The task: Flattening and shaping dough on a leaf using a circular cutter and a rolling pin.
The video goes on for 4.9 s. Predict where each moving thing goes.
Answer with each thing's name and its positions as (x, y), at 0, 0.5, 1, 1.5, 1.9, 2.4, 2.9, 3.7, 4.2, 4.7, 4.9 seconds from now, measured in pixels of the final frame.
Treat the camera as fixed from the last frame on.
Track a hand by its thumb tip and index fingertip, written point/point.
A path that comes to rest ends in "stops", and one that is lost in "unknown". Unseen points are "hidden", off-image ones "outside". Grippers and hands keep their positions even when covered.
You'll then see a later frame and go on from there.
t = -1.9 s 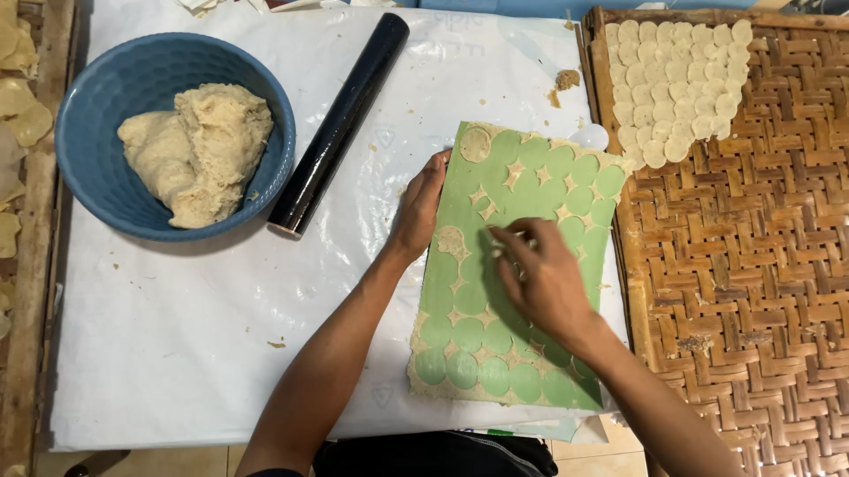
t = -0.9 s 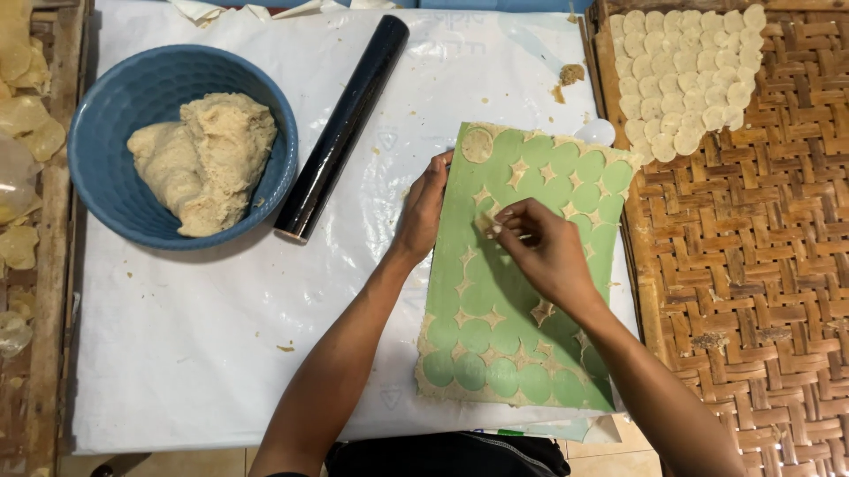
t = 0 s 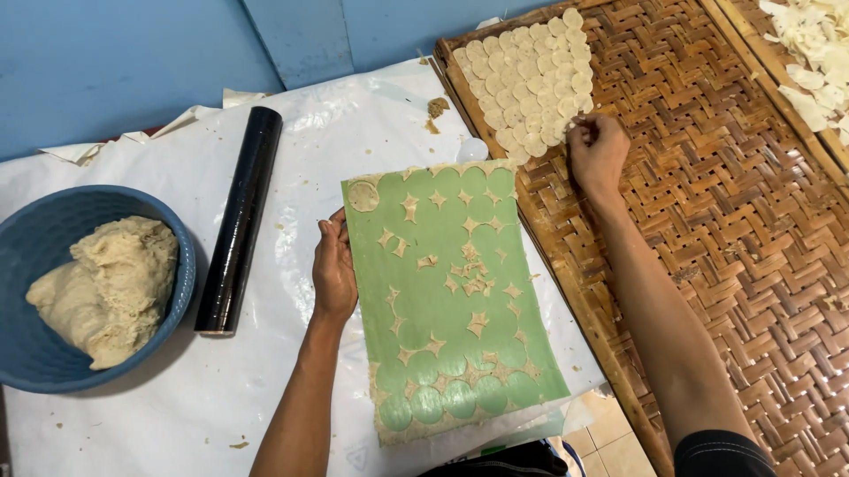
green leaf-like sheet: (448, 299) (449, 294) (447, 295) (455, 295) (455, 296) (447, 302) (451, 294) (456, 302) (424, 289) (368, 286) (390, 234)
small white circular cutter: (472, 151) (472, 151) (472, 151) (472, 151) (472, 151) (472, 151) (472, 151) (472, 151) (472, 151) (458, 171) (505, 189)
thin dough round: (362, 196) (362, 196) (362, 196) (364, 197) (372, 202) (481, 178) (575, 131) (576, 131) (555, 147) stops
left hand: (317, 224)/(356, 201) (318, 221)/(354, 199) (318, 219)/(356, 196) (327, 223)/(360, 202) (332, 222)/(363, 200) (332, 222)/(359, 203) (335, 214)/(366, 193) (342, 219)/(367, 200) (314, 225)/(324, 208) (247, 227)/(256, 210) (272, 174)/(246, 150)
right hand: (574, 131)/(576, 123) (573, 141)/(570, 127) (551, 142)/(548, 116) (369, 225)/(376, 195) (377, 211)/(379, 201) (482, 185)/(487, 172) (582, 136)/(586, 128) (579, 128)/(586, 113) (536, 162)/(543, 144) (459, 186)/(455, 154) (495, 197)/(510, 162)

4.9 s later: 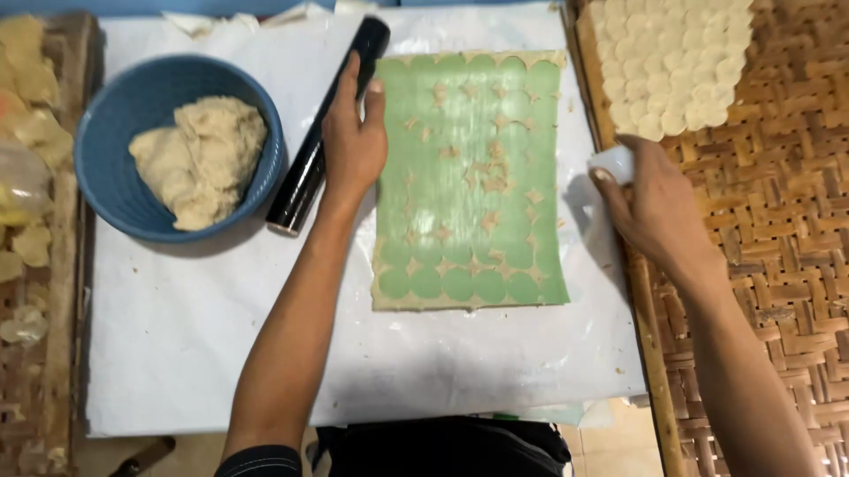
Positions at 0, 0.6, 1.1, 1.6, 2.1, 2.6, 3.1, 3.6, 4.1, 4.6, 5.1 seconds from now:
green leaf-like sheet: (467, 183) (469, 188) (479, 184) (476, 188) (484, 192) (486, 191) (486, 191) (486, 191) (486, 191) (486, 191) (483, 198)
small white circular cutter: (612, 166) (534, 311) (472, 308) (453, 307) (415, 285) (443, 283) (458, 303) (462, 309) (463, 311) (475, 319) (574, 296)
strip of dough trimmings: (435, 303) (435, 303) (404, 295) (401, 302) (387, 292) (390, 298) (390, 258) (487, 245) stops
left hand: (376, 89)/(355, 57) (373, 312)/(371, 305) (334, 296)/(344, 278) (340, 296)/(355, 288) (359, 308)/(377, 306) (402, 309)/(376, 303) (380, 266)/(377, 265) (420, 249)/(440, 235) (384, 273)/(381, 272) (441, 248)/(458, 226) (395, 312)/(389, 320)
right hand: (598, 171)/(627, 137) (520, 332)/(530, 283) (461, 323)/(461, 283) (441, 321)/(440, 280) (400, 300)/(407, 261) (426, 293)/(442, 263) (441, 314)/(457, 279) (447, 320)/(462, 283) (447, 322)/(462, 286) (461, 334)/(474, 291) (552, 306)/(573, 270)

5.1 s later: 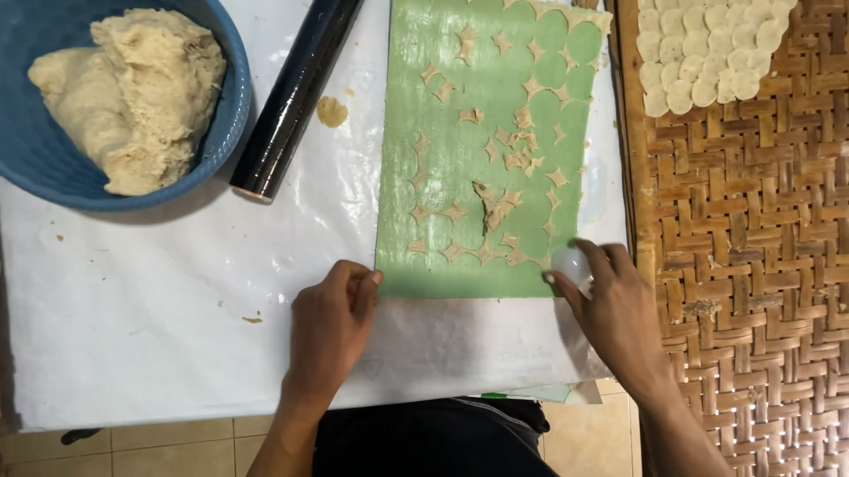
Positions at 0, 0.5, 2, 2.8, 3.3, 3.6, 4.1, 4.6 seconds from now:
green leaf-like sheet: (483, 146) (486, 144) (491, 160) (472, 177) (475, 182) (476, 195) (469, 187) (473, 197)
small white circular cutter: (570, 265) (578, 246) (434, 220) (521, 224) (579, 309) (558, 205) (588, 298) (574, 227)
strip of dough trimmings: (494, 212) (494, 212) (457, 194) (438, 207) stops
left hand: (376, 281)/(368, 289) (386, 275)/(388, 283) (419, 317)/(404, 311) (405, 318)/(398, 284) (398, 314)/(389, 279) (401, 321)/(396, 282) (392, 318)/(387, 289) (392, 321)/(387, 292)
right hand: (548, 277)/(575, 239) (576, 254)/(588, 221) (416, 232)/(445, 207) (508, 241)/(527, 200) (571, 323)/(593, 291) (543, 219)/(567, 180) (578, 316)/(598, 275) (563, 242)/(589, 204)

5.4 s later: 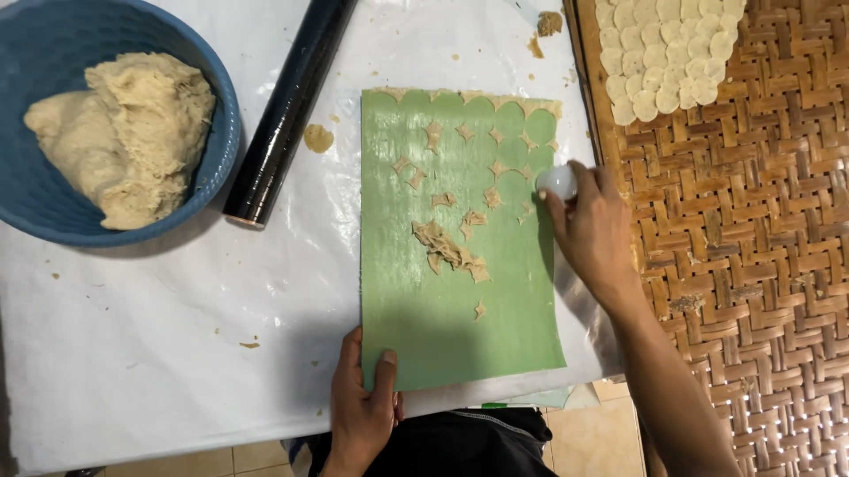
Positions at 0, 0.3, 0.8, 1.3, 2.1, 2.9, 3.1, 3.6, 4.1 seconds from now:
green leaf-like sheet: (459, 236) (460, 239) (461, 244) (460, 242) (458, 241) (439, 253) (437, 255) (433, 258) (420, 262)
small white circular cutter: (557, 184) (531, 171) (566, 129) (594, 139) (587, 158) (558, 157) (556, 163) (553, 158) (545, 166)
left hand: (389, 360)/(385, 332) (387, 362)/(384, 334) (388, 363)/(386, 335) (384, 361)/(382, 335) (385, 361)/(381, 335) (369, 388)/(358, 352) (366, 387)/(355, 354) (358, 393)/(352, 360) (351, 404)/(342, 367)
right hand: (550, 190)/(575, 166) (531, 186)/(543, 148) (554, 138)/(585, 114) (591, 155)/(609, 120) (587, 174)/(607, 136) (556, 177)/(560, 134) (556, 185)/(558, 142) (560, 183)/(558, 136) (546, 183)/(549, 141)

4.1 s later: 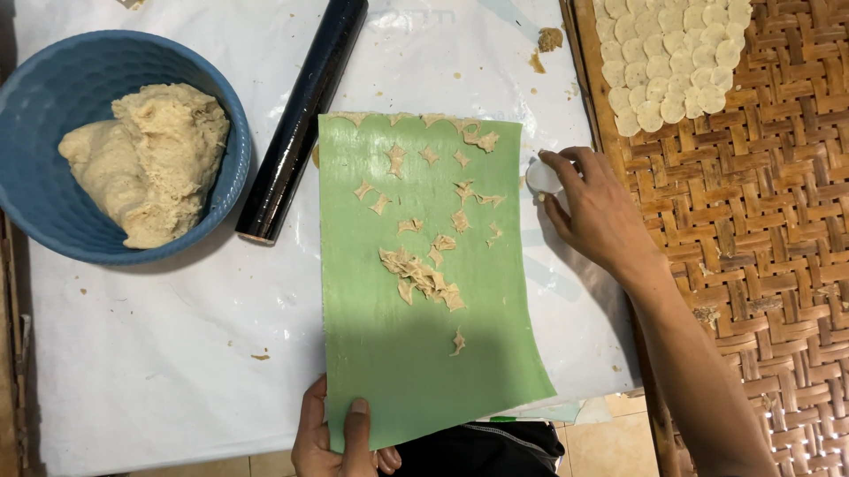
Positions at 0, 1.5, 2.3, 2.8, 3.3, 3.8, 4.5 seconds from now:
small white circular cutter: (544, 176) (547, 181) hidden hidden hidden (555, 215) (526, 138)
small dough scrap: (536, 199) (536, 199) (535, 200) (525, 212) (495, 237) (504, 264) (504, 264)
left hand: (359, 413)/(351, 377) (326, 410)/(325, 370) (293, 407)/(311, 364) (313, 396)/(320, 357) (325, 384)/(332, 350) (328, 383)/(332, 350) (351, 390)/(352, 351)
right hand: (546, 193)/(547, 151) (545, 196)/(555, 155) (533, 190)/(537, 186) (525, 201)/(506, 192) (510, 247)/(493, 227) (536, 247)/(531, 231) (518, 149)/(537, 114)

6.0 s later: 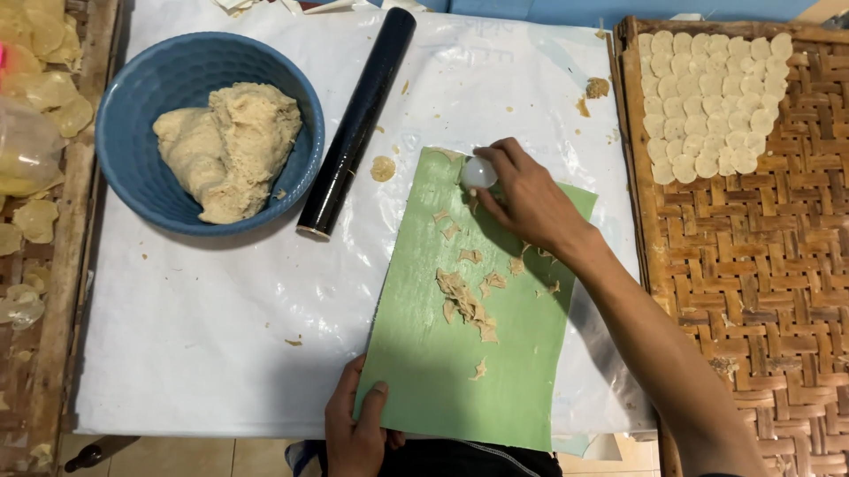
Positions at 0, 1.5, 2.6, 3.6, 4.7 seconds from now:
green leaf-like sheet: (478, 299) (484, 307) (487, 305) (495, 298) (497, 293)
small white circular cutter: (479, 172) (491, 206) (552, 198) (556, 279) (623, 241)
left hand: (379, 393)/(385, 359) (386, 396)/(393, 363) (391, 399)/(399, 364) (395, 393)/(400, 357) (397, 388)/(400, 355)
right hand: (479, 189)/(481, 149) (490, 218)/(484, 185) (539, 218)/(557, 174) (558, 296)/(558, 265) (607, 252)/(637, 220)

